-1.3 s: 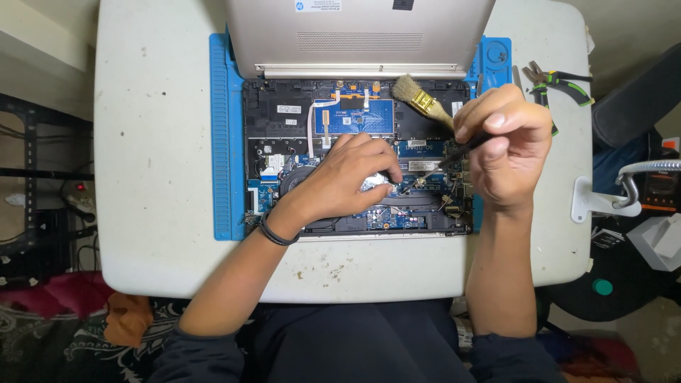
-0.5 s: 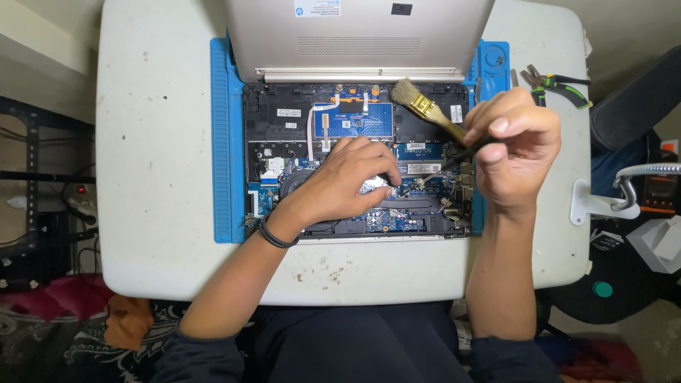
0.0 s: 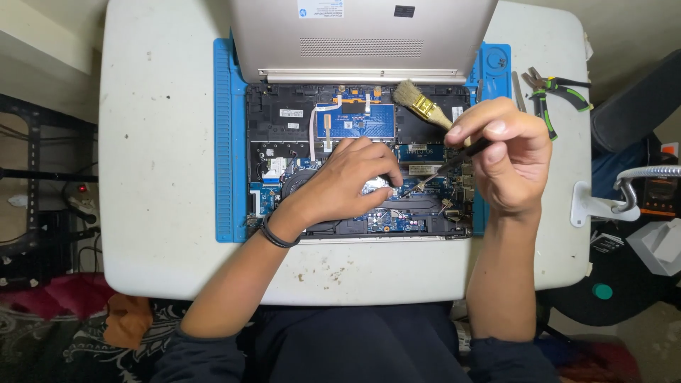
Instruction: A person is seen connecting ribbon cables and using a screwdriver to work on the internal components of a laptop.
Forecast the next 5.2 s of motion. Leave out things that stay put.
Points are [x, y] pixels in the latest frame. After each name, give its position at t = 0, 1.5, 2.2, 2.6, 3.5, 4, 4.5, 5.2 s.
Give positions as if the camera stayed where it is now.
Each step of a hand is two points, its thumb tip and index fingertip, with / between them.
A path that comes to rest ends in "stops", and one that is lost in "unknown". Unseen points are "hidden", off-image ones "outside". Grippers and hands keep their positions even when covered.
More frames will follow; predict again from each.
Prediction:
black precision screwdriver with blue cap: [460, 157] [473, 135] [468, 135] [468, 134] [465, 133] [463, 134] [465, 135] [458, 142]
left hand: [391, 193]/[394, 188] [403, 181]/[404, 175] [401, 179]/[399, 176] [401, 187]/[398, 176] [399, 178]/[397, 176] [394, 174]/[390, 181] [393, 175]/[392, 176] [386, 171]/[385, 176]
right hand: [493, 145]/[497, 135] [512, 118]/[532, 102] [505, 117]/[527, 89] [500, 106]/[523, 81] [493, 103]/[520, 84] [491, 107]/[518, 92] [497, 110]/[525, 93] [480, 128]/[510, 110]

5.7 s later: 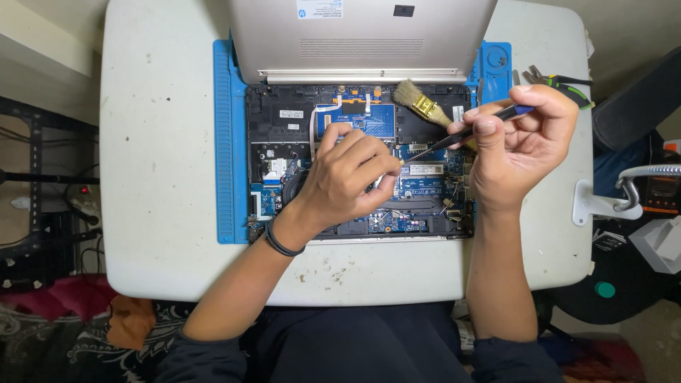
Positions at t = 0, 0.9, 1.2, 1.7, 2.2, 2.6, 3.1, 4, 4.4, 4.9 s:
black precision screwdriver with blue cap: [461, 135] [451, 142] [452, 144] [456, 144] [499, 130] [496, 130] [502, 137] [483, 169] [468, 171] [467, 173]
left hand: [388, 163]/[393, 172] [384, 159]/[385, 164] [383, 162]/[386, 166] [378, 146]/[378, 155] [361, 132]/[366, 135] [368, 136]/[372, 134] [371, 140]/[377, 136] [370, 149]/[380, 143] stops
right hand: [490, 113]/[520, 98] [472, 129]/[504, 115] [481, 128]/[510, 118] [484, 129]/[513, 117] [575, 116]/[606, 109] [571, 121]/[599, 112] [574, 130]/[604, 127] [533, 149]/[534, 134] [503, 156]/[501, 142] [501, 160]/[491, 149]

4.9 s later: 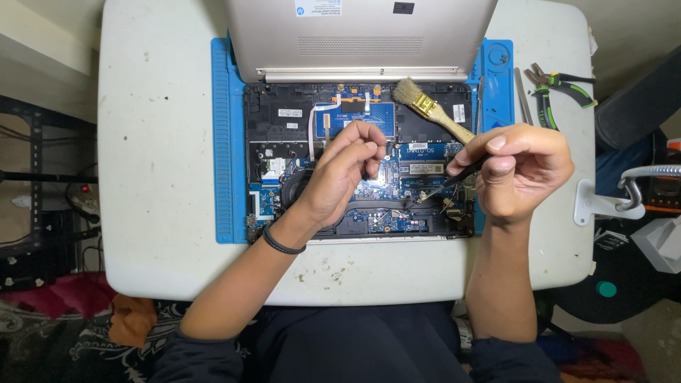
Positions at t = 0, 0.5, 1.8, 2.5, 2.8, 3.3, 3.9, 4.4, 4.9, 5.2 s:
black precision screwdriver with blue cap: [466, 171] [458, 179] [453, 173] [448, 165] [448, 167] [445, 168] [451, 167] [444, 167] [489, 137] [488, 138]
left hand: [371, 149]/[382, 145] [405, 174]/[416, 167] [451, 196]/[456, 174] [448, 195]/[454, 162] [441, 180]/[453, 176] [446, 185]/[451, 164] [446, 182]/[463, 186] [442, 173]/[460, 175] [409, 190]/[423, 171] [413, 188]/[416, 173]
right hand: [500, 158]/[491, 147] [484, 176]/[476, 156] [450, 177]/[471, 159] [452, 155]/[472, 137] [450, 157]/[466, 139] [452, 155]/[472, 138] [473, 154]/[476, 138] [454, 150]/[468, 128] [535, 112]/[556, 96] [535, 112]/[558, 94]

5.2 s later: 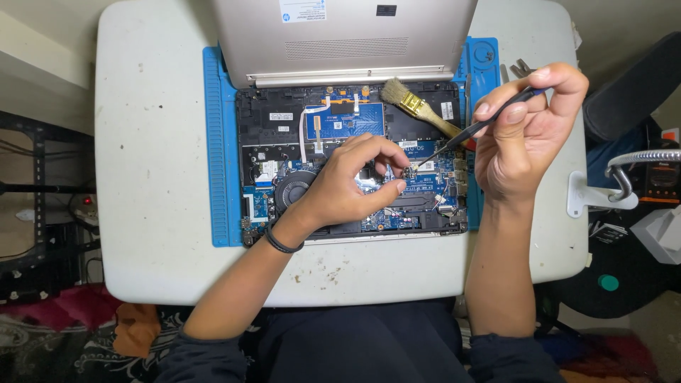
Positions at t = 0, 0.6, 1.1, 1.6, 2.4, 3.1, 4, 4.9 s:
black precision screwdriver with blue cap: [469, 131] [458, 130] [454, 129] [448, 128] [461, 124] [485, 123] [459, 109] [474, 116]
left hand: [401, 184]/[403, 168] [390, 157]/[392, 164] [383, 150]/[385, 154] [375, 150]/[378, 162] [366, 154]/[367, 154] [365, 144]/[366, 150] [335, 130]/[334, 131] [369, 143]/[375, 132]
right hand: [513, 103]/[534, 85] [495, 110]/[519, 97] [489, 109]/[513, 101] [483, 106]/[506, 96] [508, 96]/[531, 87] [549, 109]/[584, 99] [498, 101]/[520, 100] [541, 97]/[562, 95]

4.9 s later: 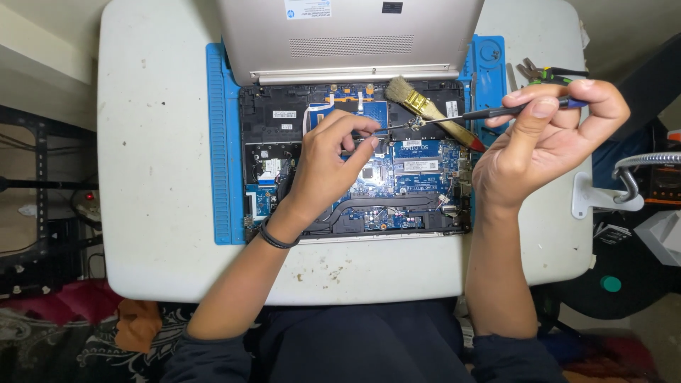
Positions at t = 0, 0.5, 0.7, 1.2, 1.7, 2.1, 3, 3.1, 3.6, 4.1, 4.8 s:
black precision screwdriver with blue cap: [481, 114] [481, 118] [478, 123] [477, 139] [530, 154] [523, 168] [509, 167] [508, 169] [501, 171] [503, 167] [492, 164]
left hand: [373, 140]/[380, 129] [370, 138]/[372, 141] [370, 138]/[369, 142] [375, 143]/[374, 150] [402, 163]/[398, 148] [401, 172]/[405, 162] [402, 172]/[403, 165] [403, 173]/[404, 167] stops
right hand: [550, 95]/[573, 93] [546, 100]/[573, 98] [537, 106]/[562, 107] [521, 135]/[549, 133] [583, 137]/[586, 130] [578, 149]/[574, 144] [544, 156]/[532, 147] [547, 159]/[536, 153] [523, 170]/[525, 161] [548, 163]/[530, 154] [505, 152]/[523, 141]

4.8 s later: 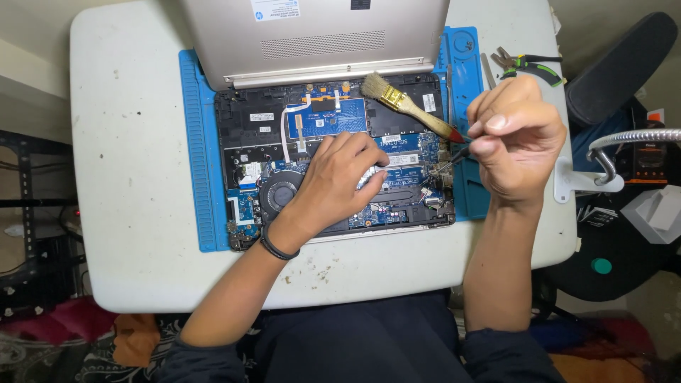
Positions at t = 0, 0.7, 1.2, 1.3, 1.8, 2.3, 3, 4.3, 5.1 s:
black precision screwdriver with blue cap: [464, 153] [458, 154] [458, 152] [459, 152] [460, 147] [460, 146] [459, 148] [475, 126] [466, 121]
left hand: [383, 171]/[381, 167] [383, 174]/[382, 167] [384, 173]/[382, 169] [383, 173]/[381, 168] [383, 174]/[381, 168] [384, 174]/[380, 168] [383, 174]/[381, 168] [394, 181]/[398, 157] [387, 173]/[389, 160]
right hand: [476, 141]/[492, 129] [465, 143]/[489, 133] [466, 129]/[493, 120] [464, 133]/[492, 119] [498, 129]/[480, 117] [488, 129]/[478, 116] [478, 130]/[485, 120] [516, 104]/[532, 91] [513, 103]/[531, 90]

